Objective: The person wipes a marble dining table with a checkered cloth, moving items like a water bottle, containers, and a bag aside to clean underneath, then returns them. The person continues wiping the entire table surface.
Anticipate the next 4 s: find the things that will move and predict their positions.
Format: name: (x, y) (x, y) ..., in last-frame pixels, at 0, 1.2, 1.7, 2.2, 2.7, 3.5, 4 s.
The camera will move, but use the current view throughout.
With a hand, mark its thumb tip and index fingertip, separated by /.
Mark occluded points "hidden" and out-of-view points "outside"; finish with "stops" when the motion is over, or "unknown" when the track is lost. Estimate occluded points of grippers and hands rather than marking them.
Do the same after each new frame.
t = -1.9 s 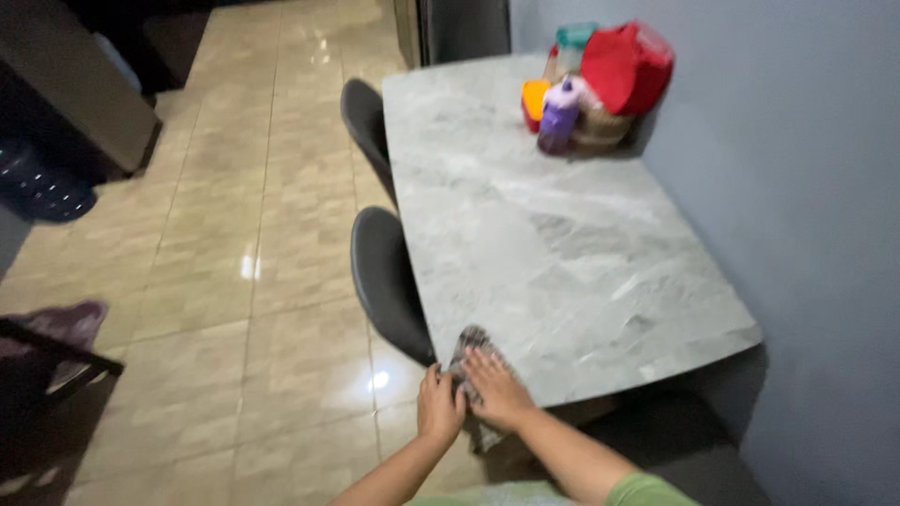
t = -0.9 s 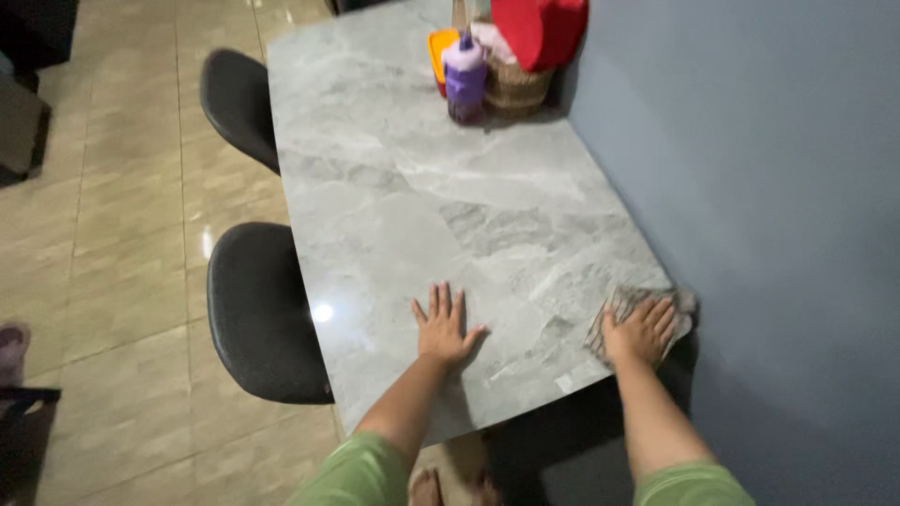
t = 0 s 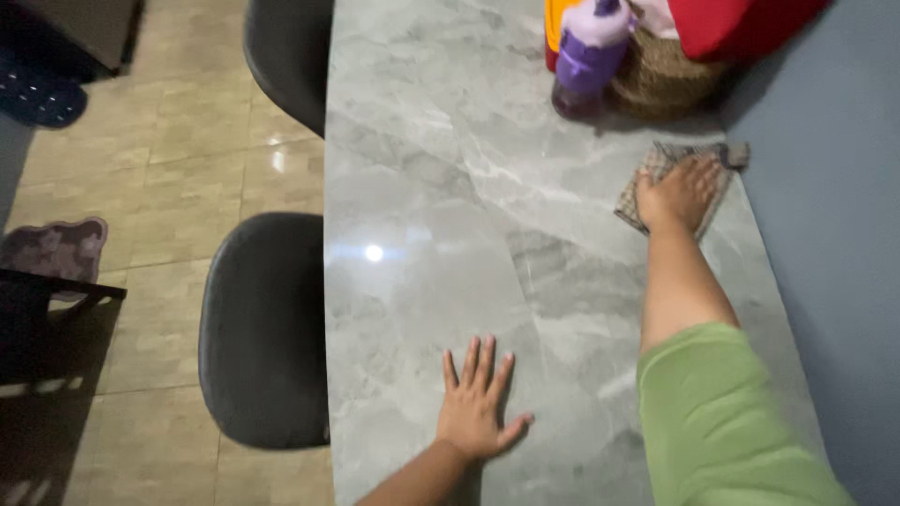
checkered cloth: (678, 187) (593, 319) (564, 175) (517, 343) (481, 477) (392, 217) (363, 387)
left hand: (528, 418)/(505, 353) (402, 325)/(369, 291) (403, 324)/(369, 289) (405, 325)/(370, 290) (322, 292)/(312, 268) (251, 294)/(241, 244) (266, 301)/(266, 266)
right hand: (641, 172)/(698, 155) (554, 294)/(616, 280) (529, 169)/(573, 142) (482, 345)/(516, 301) (440, 479)/(482, 431) (358, 219)/(387, 183) (331, 409)/(343, 357)

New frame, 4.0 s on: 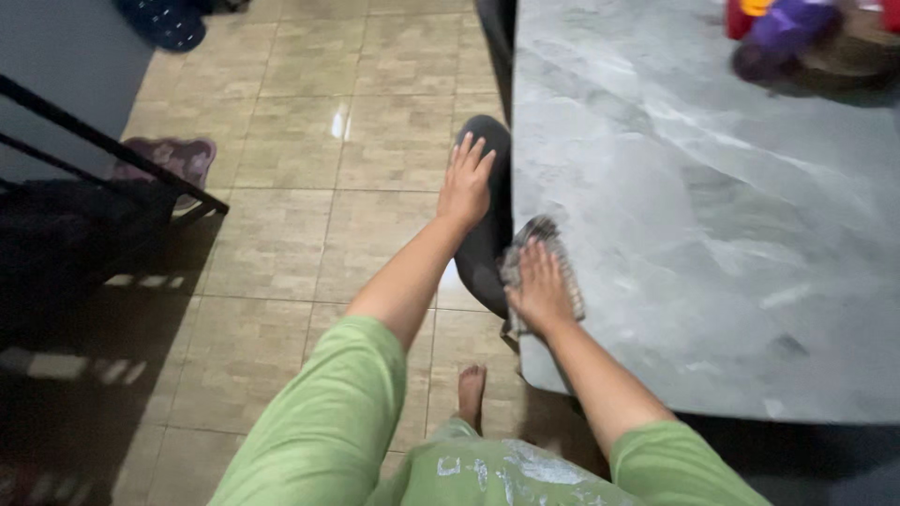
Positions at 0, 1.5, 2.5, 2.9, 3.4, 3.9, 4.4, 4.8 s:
checkered cloth: (541, 274) (564, 55) (642, 147) (673, 63) (739, 213) (761, 192) (775, 122) (828, 253)
left hand: (479, 186)/(491, 154) (595, 60)/(573, 33) (666, 174)/(639, 124) (708, 77)/(677, 40) (749, 262)/(749, 208) (700, 192)/(676, 153) stops
right hand: (507, 289)/(526, 247) (663, 245)/(695, 227) (756, 242)/(803, 231) (752, 241)/(797, 230) (791, 251)/(818, 236) (709, 185)/(742, 161) (737, 114)/(773, 93) (784, 229)/(840, 221)

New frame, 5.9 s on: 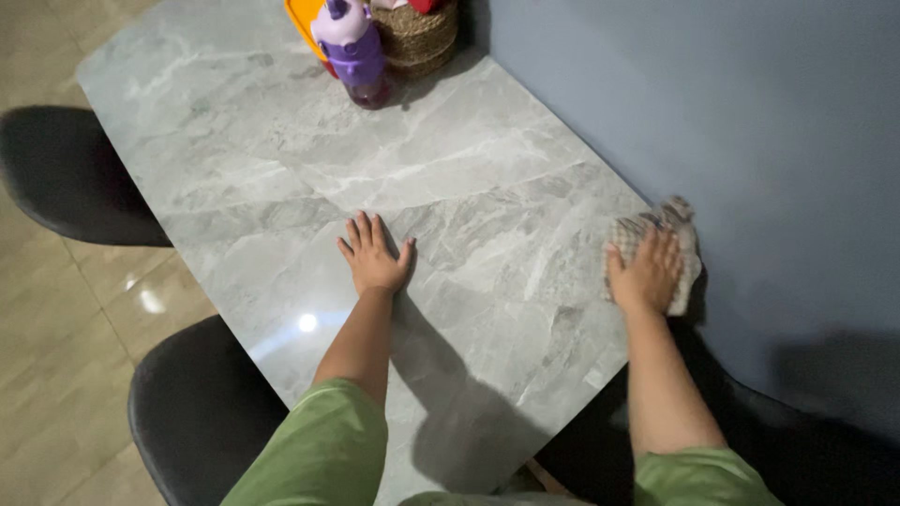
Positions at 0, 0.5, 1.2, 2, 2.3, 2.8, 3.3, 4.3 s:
checkered cloth: (652, 257) (524, 357) (518, 325) (394, 357) (445, 236) (264, 276) (323, 203) (334, 134)
left hand: (411, 242)/(373, 216) (420, 388)/(410, 362) (216, 431)/(192, 410) (208, 423)/(177, 401) (194, 437)/(166, 407) (85, 322)/(69, 296) (47, 192)/(29, 166) (69, 163)/(78, 154)
right hand: (610, 249)/(659, 226) (483, 370)/(510, 329) (480, 336)/(497, 298) (380, 389)/(378, 343) (410, 234)/(436, 203) (251, 307)/(252, 271) (295, 201)/(324, 175) (306, 126)/(339, 110)

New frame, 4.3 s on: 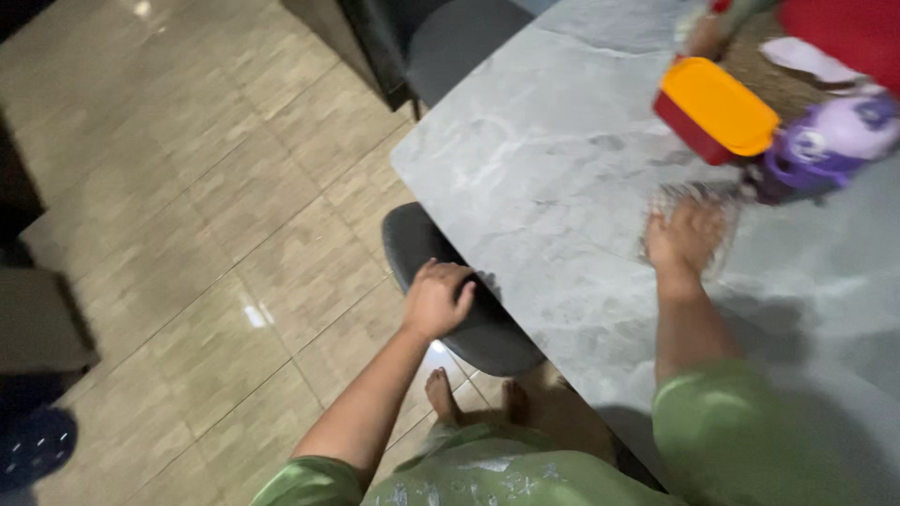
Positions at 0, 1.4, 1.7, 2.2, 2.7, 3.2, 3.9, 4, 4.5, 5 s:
checkered cloth: (692, 225) (464, 195) (558, 218) (495, 107) (445, 127) (437, 142) (555, 102) (569, 121) (544, 168) (579, 47)
left hand: (470, 287)/(468, 273) (341, 233)/(352, 217) (346, 200)/(357, 185) (381, 118)/(393, 109) (439, 139)/(463, 112) (412, 163)/(450, 147) (523, 132)/(564, 94) (543, 149)/(591, 114) (504, 174)/(561, 175) (558, 66)/(600, 45)
right hand: (653, 214)/(693, 196) (444, 215)/(450, 187) (529, 207)/(565, 189) (467, 110)/(495, 92) (438, 124)/(471, 111) (412, 200)/(436, 209) (471, 167)/(484, 202) (470, 166)/(482, 200) (463, 185)/(477, 209) (550, 150)/(567, 180)

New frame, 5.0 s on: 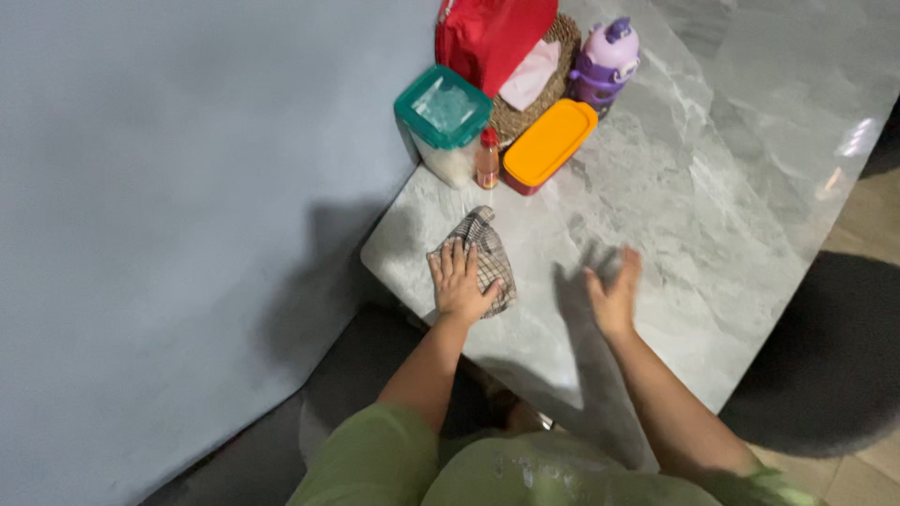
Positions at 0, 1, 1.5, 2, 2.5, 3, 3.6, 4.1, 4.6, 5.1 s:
checkered cloth: (474, 263) (476, 245) stops
red container with orange lid: (548, 145) (573, 127) (589, 104) (591, 93) (591, 93) (593, 91) (604, 78) stops
purple water bottle: (602, 69) (602, 69) (632, 16) outside stops
woven tissue basket: (533, 82) (533, 82) (533, 82) (530, 48) outside outside stops
red zippered bag: (491, 38) (491, 38) (491, 38) (504, 5) outside outside stops
clear container with teal lid: (444, 124) (444, 124) (444, 124) (444, 124) (444, 124) (444, 124) (444, 124) (475, 76) (505, 50) (514, 39)
left hand: (500, 280)/(470, 243) (495, 259)/(472, 228) stops
right hand: (590, 273)/(628, 250) (558, 114)/(580, 84) (583, 92)/(597, 61) (521, 122)/(502, 103) (551, 79)/(531, 56) (563, 131)/(555, 107) (470, 119)/(483, 83) (480, 100)/(451, 61) (504, 81)/(478, 26) (513, 68)/(496, 11)

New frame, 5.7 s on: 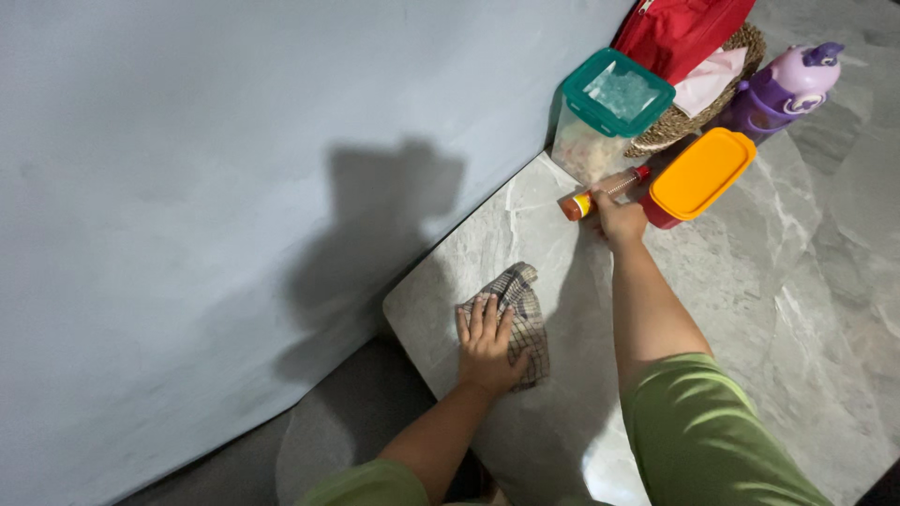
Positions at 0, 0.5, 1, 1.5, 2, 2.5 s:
checkered cloth: (506, 326) (506, 326) (507, 312) (524, 226) (519, 317) outside
small red-capped seasoning bottle: (602, 193) (632, 160) (632, 164) (632, 164) (632, 164) hidden
left hand: (527, 351)/(508, 306) (529, 351)/(508, 308) (528, 333)/(504, 292) (547, 243)/(521, 206) (536, 350)/(517, 304) outside
right hand: (594, 192)/(603, 222) (610, 176)/(639, 172) (624, 187)/(647, 174) (589, 467)/(590, 426) outside outside

